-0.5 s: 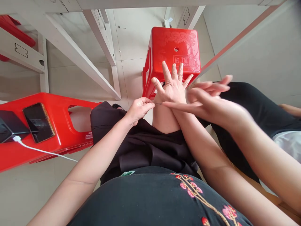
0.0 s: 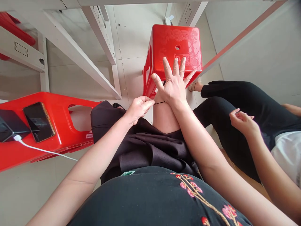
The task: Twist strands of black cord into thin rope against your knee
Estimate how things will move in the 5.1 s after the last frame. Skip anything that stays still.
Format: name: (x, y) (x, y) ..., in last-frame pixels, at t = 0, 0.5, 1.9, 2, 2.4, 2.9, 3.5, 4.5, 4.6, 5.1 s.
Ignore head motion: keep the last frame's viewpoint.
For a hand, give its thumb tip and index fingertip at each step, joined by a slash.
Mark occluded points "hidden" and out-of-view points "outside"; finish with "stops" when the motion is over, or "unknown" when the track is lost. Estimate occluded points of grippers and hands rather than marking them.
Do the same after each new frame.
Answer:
thin black cord: (159, 103) (159, 103) (162, 102) (162, 102) (161, 102) (161, 100) (162, 97) (162, 96) (162, 96) (167, 96)
left hand: (155, 102)/(151, 105) (155, 106)/(154, 101) (161, 109)/(159, 101) (161, 110)/(159, 101) (159, 110)/(156, 101) (155, 103)/(154, 96) (155, 97)/(155, 93) (159, 100)/(157, 95) (160, 101)/(158, 94) (169, 98)/(169, 94)
right hand: (155, 75)/(164, 58) (153, 77)/(162, 58) (156, 70)/(166, 55) (157, 70)/(166, 55) (157, 68)/(166, 54) (157, 66)/(165, 55) (160, 62)/(162, 67) (158, 60)/(161, 66) (158, 59)/(160, 65) (167, 53)/(173, 42)

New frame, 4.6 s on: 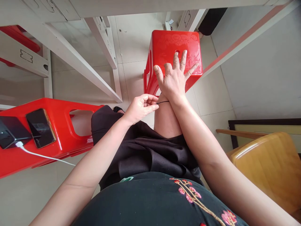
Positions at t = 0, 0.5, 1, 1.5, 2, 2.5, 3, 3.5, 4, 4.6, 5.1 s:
thin black cord: (162, 102) (167, 102) (167, 103) (171, 105) (172, 105) (176, 106) (176, 115) (193, 132) (188, 126) (179, 119) (178, 122)
left hand: (160, 107)/(158, 100) (169, 104)/(169, 100) (168, 104)/(169, 106) (169, 105)/(169, 108) (171, 106)/(173, 108) (172, 105)/(171, 108) (172, 116)/(173, 118) (184, 130)/(184, 133) (180, 122)/(179, 124) (170, 118)/(170, 121) (173, 119)/(173, 122)
right hand: (157, 66)/(160, 71) (166, 61)/(173, 49) (174, 62)/(179, 43) (196, 65)/(182, 60) (194, 68)/(180, 61) (178, 88)/(172, 91) (179, 116)/(176, 109) (198, 135)/(197, 127) (195, 131)/(189, 126) (185, 123)/(182, 116) (179, 127)/(184, 125)

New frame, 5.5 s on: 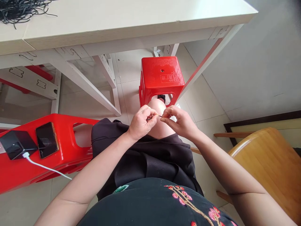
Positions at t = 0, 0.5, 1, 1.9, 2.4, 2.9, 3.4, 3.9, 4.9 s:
thin black cord: (160, 116) (167, 117) (158, 117) (158, 117) (158, 121) (161, 129) (165, 127) (169, 125) (168, 129)
left hand: (157, 116)/(157, 118) (153, 115)/(152, 118) (155, 116)/(153, 119) (156, 115)/(154, 119) (160, 121)/(156, 126) (159, 123)/(156, 126) (154, 118)/(150, 122) (156, 120)/(153, 124) (159, 132)/(158, 136)
right hand: (161, 118)/(166, 120) (186, 117)/(186, 115) (159, 118)/(158, 119) (161, 120)/(163, 123) (162, 128)/(163, 130) (172, 140)/(173, 140) (201, 144)/(201, 145) (209, 123)/(210, 125) (178, 122)/(177, 125)

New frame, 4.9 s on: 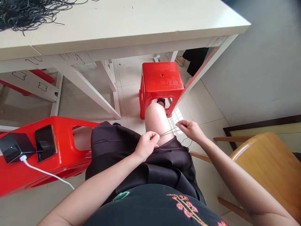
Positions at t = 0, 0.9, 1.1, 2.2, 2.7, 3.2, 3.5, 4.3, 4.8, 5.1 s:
thin black cord: (168, 132) (164, 133) (165, 133) (165, 130) (158, 127) (155, 125) (154, 122) (151, 118) (152, 116) (153, 114)
left hand: (159, 135)/(158, 140) (159, 133)/(158, 136) (159, 132)/(158, 136) (160, 132)/(159, 135) (157, 127)/(156, 130) (154, 125)/(153, 128) (152, 122)/(152, 125) (149, 119)/(148, 120) (149, 117)/(148, 119) (150, 115)/(149, 116)
right hand: (178, 126)/(177, 128) (170, 133)/(170, 135) (172, 130)/(171, 132) (167, 117)/(166, 105) (156, 115)/(159, 102) (153, 108)/(157, 96) (150, 105)/(155, 93) unknown

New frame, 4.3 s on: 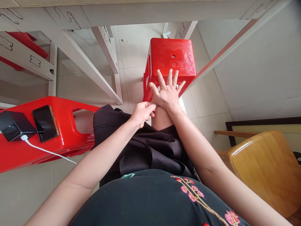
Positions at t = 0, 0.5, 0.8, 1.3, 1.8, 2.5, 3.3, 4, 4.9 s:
thin black cord: (158, 106) (159, 104) (160, 102) (161, 102) (161, 101) (159, 102) (157, 100) (157, 97) (156, 97)
left hand: (156, 107)/(155, 109) (156, 105)/(155, 107) (157, 103)/(156, 104) (158, 102)/(157, 104) (159, 103)/(158, 104) (154, 101)/(156, 102) (150, 99)/(153, 99) (151, 94)/(153, 95) (149, 97)/(150, 93)

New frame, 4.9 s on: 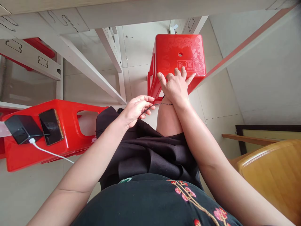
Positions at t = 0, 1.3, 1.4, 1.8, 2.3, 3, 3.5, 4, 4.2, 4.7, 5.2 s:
thin black cord: (160, 104) (176, 108) (179, 109) (185, 106) (180, 117) (180, 119) (183, 121) (177, 119) (177, 122) (185, 122) (182, 118)
left hand: (152, 105)/(153, 101) (176, 107)/(174, 110) (179, 110)/(176, 112) (159, 111)/(152, 113) (179, 128)/(174, 128) (165, 120)/(160, 121) (178, 119)/(170, 121) (175, 115)/(169, 119) (173, 113)/(166, 117) (181, 117)/(174, 120) (184, 120)/(177, 122)
right hand: (161, 72)/(164, 82) (179, 109)/(179, 114) (179, 112)/(180, 116) (220, 108)/(219, 109) (179, 122)/(176, 124) (232, 119)/(232, 115) (209, 131)/(205, 119) (182, 134)/(177, 135) (184, 138)/(179, 139) (189, 144)/(194, 136) (177, 132)/(179, 127)

